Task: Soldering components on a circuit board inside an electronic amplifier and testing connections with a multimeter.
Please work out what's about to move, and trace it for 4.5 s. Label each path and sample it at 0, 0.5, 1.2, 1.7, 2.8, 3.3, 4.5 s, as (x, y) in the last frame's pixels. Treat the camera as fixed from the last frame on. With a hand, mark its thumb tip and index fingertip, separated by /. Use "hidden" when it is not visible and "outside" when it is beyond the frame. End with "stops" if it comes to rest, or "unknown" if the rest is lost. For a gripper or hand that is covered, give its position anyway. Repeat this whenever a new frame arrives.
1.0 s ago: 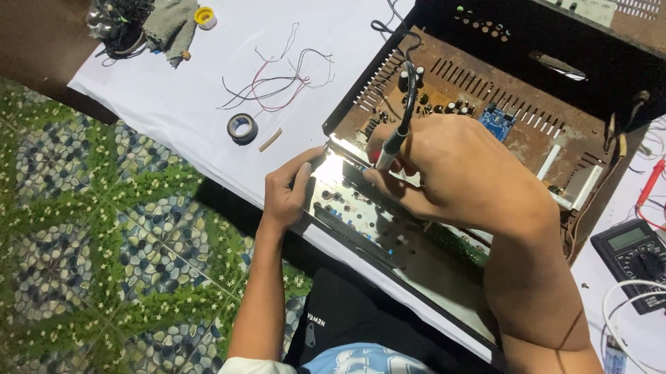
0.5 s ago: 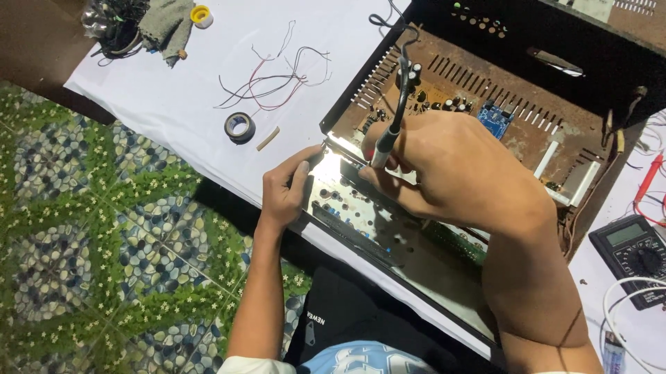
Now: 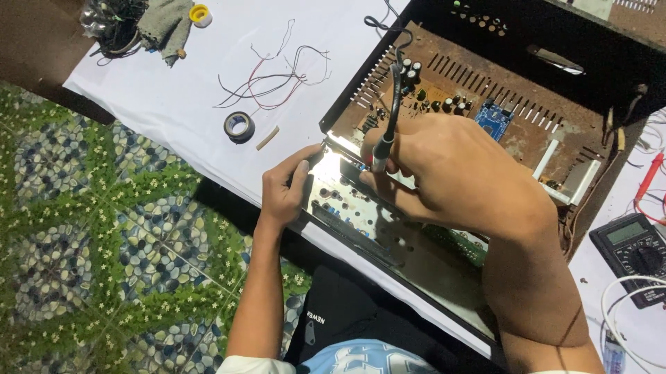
grey and black soldering iron: (382, 152) (380, 150) (402, 165) (433, 181) (440, 185) (423, 175) (425, 183)
right hand: (367, 175)/(379, 174) (371, 174)/(390, 183) (383, 190)/(387, 177) (395, 197)/(404, 187) (396, 198)/(414, 180) (385, 193)/(402, 175) (382, 192)/(401, 184)

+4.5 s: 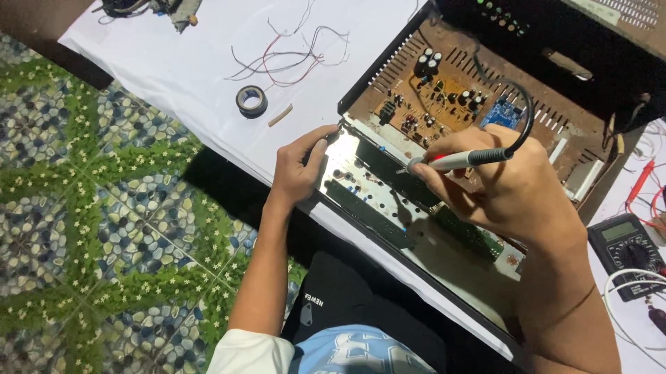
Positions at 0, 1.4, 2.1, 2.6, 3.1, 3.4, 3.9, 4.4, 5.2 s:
grey and black soldering iron: (458, 161) (474, 171) (478, 169) (478, 170) (476, 172) (475, 172) (482, 171) (489, 184) (533, 200)
right hand: (412, 169)/(433, 161) (438, 185)/(444, 170) (442, 185)/(448, 168) (442, 185)/(451, 172) (439, 185)/(450, 174) (441, 185)/(451, 170) (443, 181)/(452, 170) (452, 191)/(462, 178) (480, 199)/(504, 184)

